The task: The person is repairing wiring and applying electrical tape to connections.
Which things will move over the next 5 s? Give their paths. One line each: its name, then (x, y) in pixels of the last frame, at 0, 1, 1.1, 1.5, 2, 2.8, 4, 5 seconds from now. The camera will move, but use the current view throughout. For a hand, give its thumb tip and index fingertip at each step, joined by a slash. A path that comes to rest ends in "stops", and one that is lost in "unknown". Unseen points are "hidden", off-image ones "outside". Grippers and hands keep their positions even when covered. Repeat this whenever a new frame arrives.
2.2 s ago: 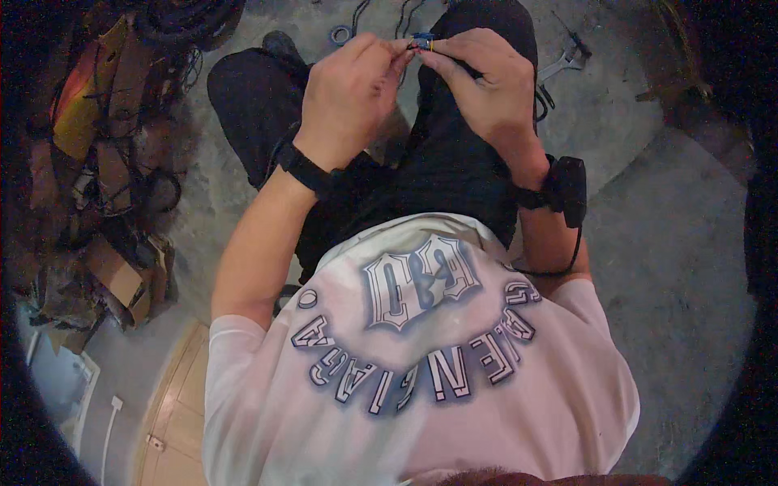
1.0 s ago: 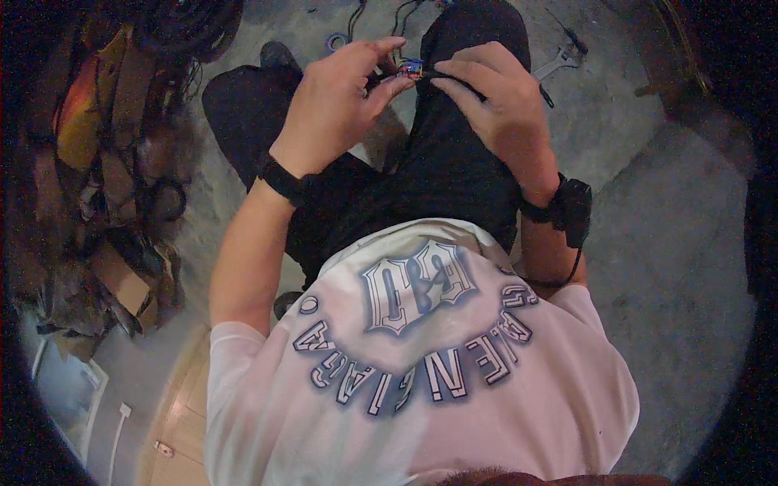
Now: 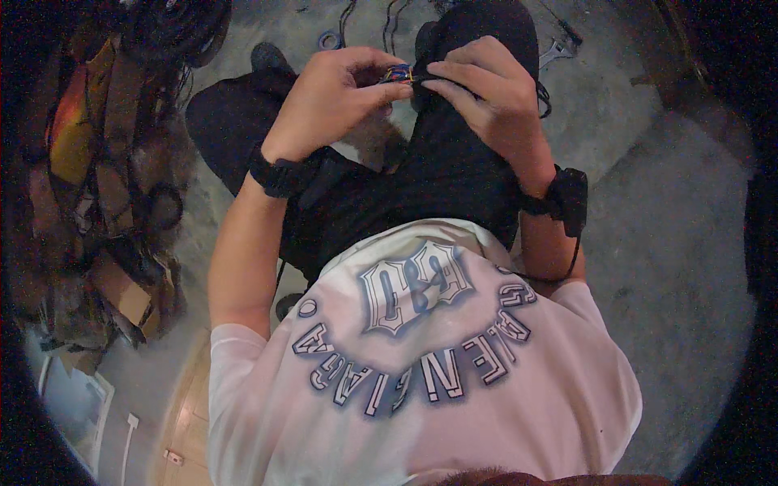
black cable with spliced colored wires: (400, 75) (385, 59) (382, 56) (371, 62) (315, 89) (369, 116) (359, 134) (386, 138)
left hand: (406, 89)/(402, 76) (384, 81)/(383, 86) (381, 77)/(380, 82) (376, 71)/(374, 83) (319, 102)/(322, 96) (365, 127)/(371, 110) (355, 147)/(359, 128) (387, 151)/(398, 131)
right hand: (441, 87)/(442, 71) (419, 64)/(420, 53) (418, 56)/(418, 46) (402, 66)/(404, 54) (352, 92)/(354, 81) (572, 95)/(565, 89) (468, 118)/(473, 101) (504, 82)/(497, 70)

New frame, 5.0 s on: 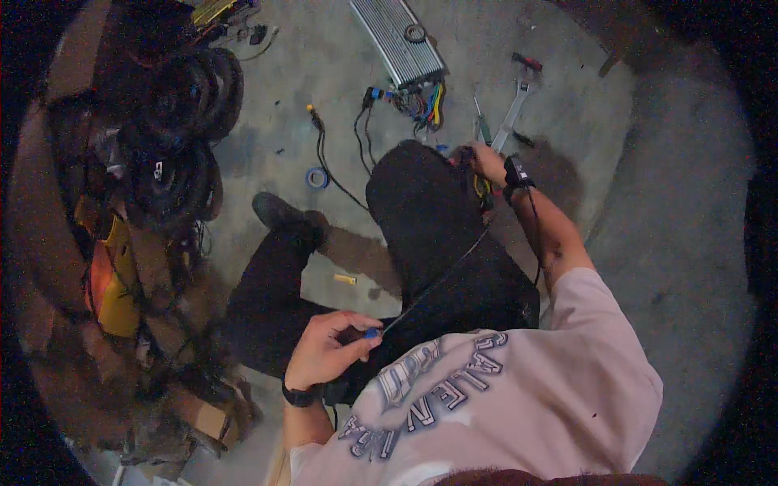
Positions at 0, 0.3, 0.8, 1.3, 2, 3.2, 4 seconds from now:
black cable with spliced colored wires: (372, 333) (382, 340) (381, 341) (396, 341) (389, 314) (391, 349) (391, 349)
black electrical tape roll: (415, 34) (415, 34) (421, 38) (399, 49) (409, 315) (329, 346) (339, 444)
left hand: (374, 342)/(377, 327) (381, 348)/(385, 332) (374, 346)/(379, 324) (392, 356)/(396, 331) (388, 324)/(384, 299) (281, 293)/(299, 281) (309, 344)/(326, 334)
right hand: (464, 165)/(456, 153) (454, 85)/(441, 70) (441, 60)/(425, 51) (425, 61)/(424, 54) (454, 149)/(416, 193) (331, 294)/(312, 265) (361, 360)/(333, 337)

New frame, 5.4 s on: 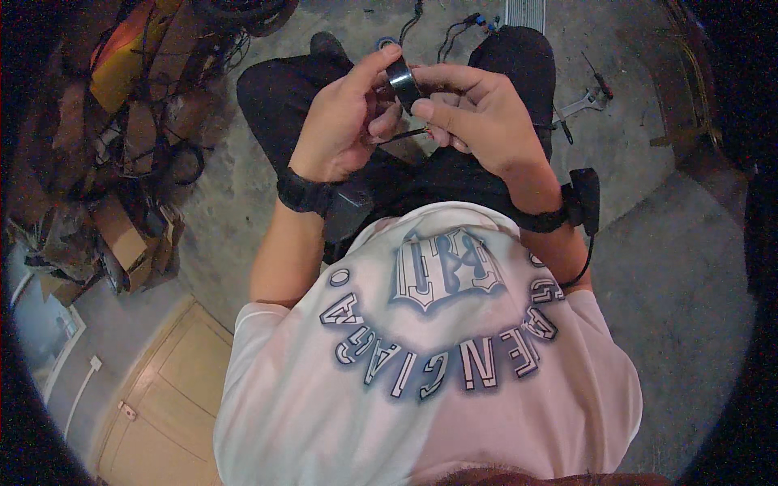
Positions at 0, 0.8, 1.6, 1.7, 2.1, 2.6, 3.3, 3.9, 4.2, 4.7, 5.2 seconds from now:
black electrical tape roll: (402, 85) (383, 76) outside outside (553, 54) (561, 69) (571, 90) stops
blue electrical tape roll: (387, 45) (387, 45) (387, 45) (387, 45) (387, 45) (387, 45) (397, 64) (373, 34) (455, 248) (501, 318) (534, 317)
left hand: (384, 51)/(411, 75) (351, 81)/(373, 89) (397, 13)/(413, 25) outside/(393, 8) (327, 30)/(345, 26) (278, 26)/(303, 16) (294, 5)/(313, 0) (428, 27)/(436, 27) (461, 110)/(477, 124) (489, 174)/(513, 189) (508, 176)/(518, 196)
right hand: (418, 104)/(408, 83) (377, 118)/(376, 91) (491, 14)/outside (524, 9)/(528, 1) (555, 59)/(562, 63) (443, 57)/(438, 52) (424, 84)/(421, 75) (472, 67)/(470, 32) (513, 139)/(516, 102) (531, 168)/(522, 137) (537, 196)/(552, 168)

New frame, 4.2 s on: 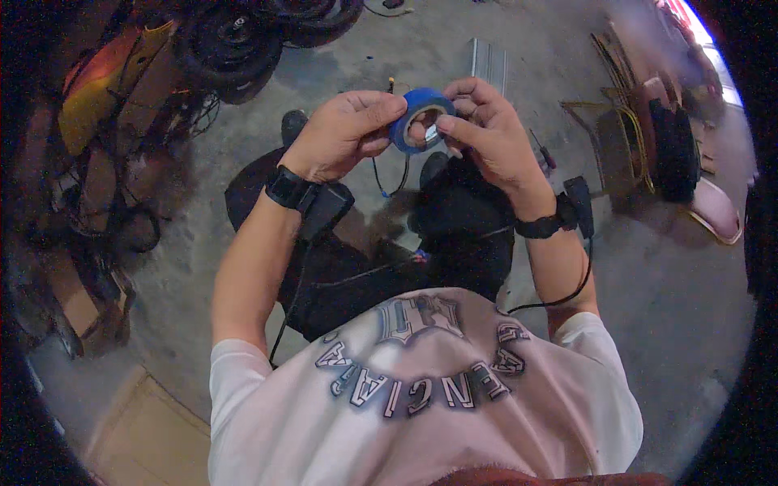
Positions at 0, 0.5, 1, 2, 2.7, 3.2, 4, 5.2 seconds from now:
blue electrical tape roll: (423, 122) (481, 205) (513, 219) (515, 233) (516, 163) (513, 139) (547, 188) (565, 221)
left hand: (398, 99)/(411, 114) (430, 141)/(453, 157) (445, 150)/(458, 171) (443, 166)/(446, 193) (463, 135)/(461, 148) (447, 119)/(451, 127) (486, 155)/(486, 156) (506, 183)/(507, 177)
right hand: (443, 120)/(441, 94) (463, 143)/(451, 123) (474, 167)/(481, 138) (464, 191)/(466, 179) (483, 149)/(489, 138) (469, 143)/(473, 135) (481, 172)/(476, 171) (506, 191)/(497, 189)

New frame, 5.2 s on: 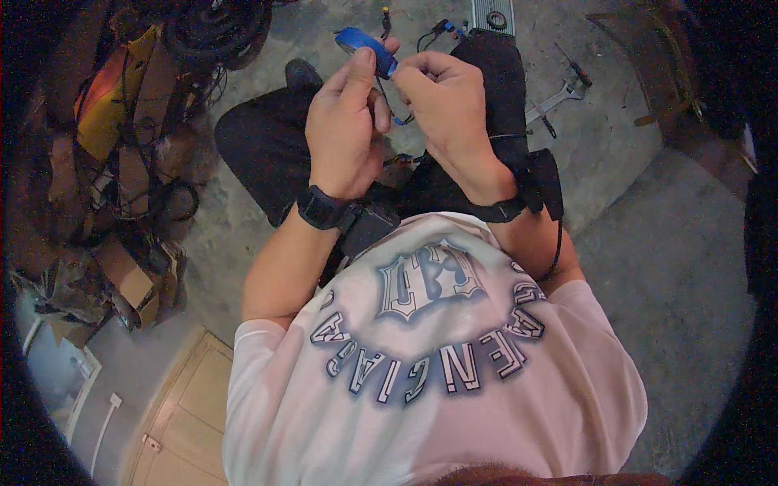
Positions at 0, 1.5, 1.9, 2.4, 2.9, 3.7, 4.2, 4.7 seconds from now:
black cable with spliced colored wires: (405, 159) (405, 159) (405, 159) (396, 139) (383, 123) (349, 86) (345, 88) (357, 88)
blue electrical tape roll: (366, 52) (320, 40) (358, 50) (389, 92) (410, 161) (327, 143) (311, 101) (323, 88)
left hand: (365, 56)/(392, 53) (291, 31)/(313, 28) (329, 38)/(368, 44) (363, 132)/(362, 107) (347, 117)/(361, 97) (292, 72)/(308, 60) (278, 73)/(300, 57) (307, 74)/(322, 55)
right hand: (399, 72)/(393, 76) (373, 80)/(376, 83) (388, 84)/(389, 77) (470, 66)/(444, 68) (453, 76)/(440, 92) (337, 74)/(321, 90) (306, 78)/(326, 59) (320, 65)/(348, 46)

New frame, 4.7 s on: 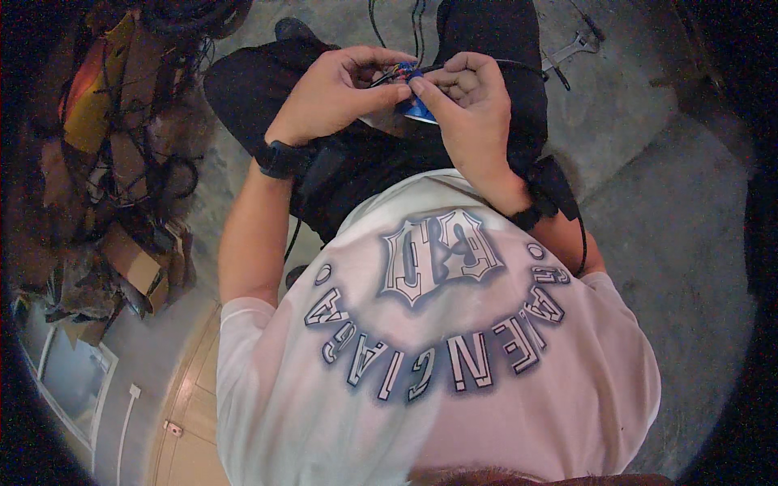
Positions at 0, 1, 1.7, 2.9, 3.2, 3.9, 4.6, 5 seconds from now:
black cable with spliced colored wires: (405, 72) (407, 77) (409, 76) (432, 113) (432, 114) (432, 106) (432, 96) (438, 87)
blue electrical tape roll: (419, 109) (419, 115) (417, 103) hidden hidden (406, 63) (402, 41) (411, 18)
left hand: (406, 95)/(413, 67) (398, 88)/(409, 71) (398, 81)/(403, 67) (416, 118)/(425, 104) (417, 123)/(426, 108) (420, 116)/(427, 99) (423, 99)/(422, 97) (430, 95)/(426, 89)
right hand: (419, 84)/(447, 65) (412, 88)/(436, 71) (414, 95)/(430, 72) (403, 69)/(438, 75) (420, 122)/(427, 119) (385, 45)/(386, 29) (397, 16)/(402, 5) (404, 10)/outside

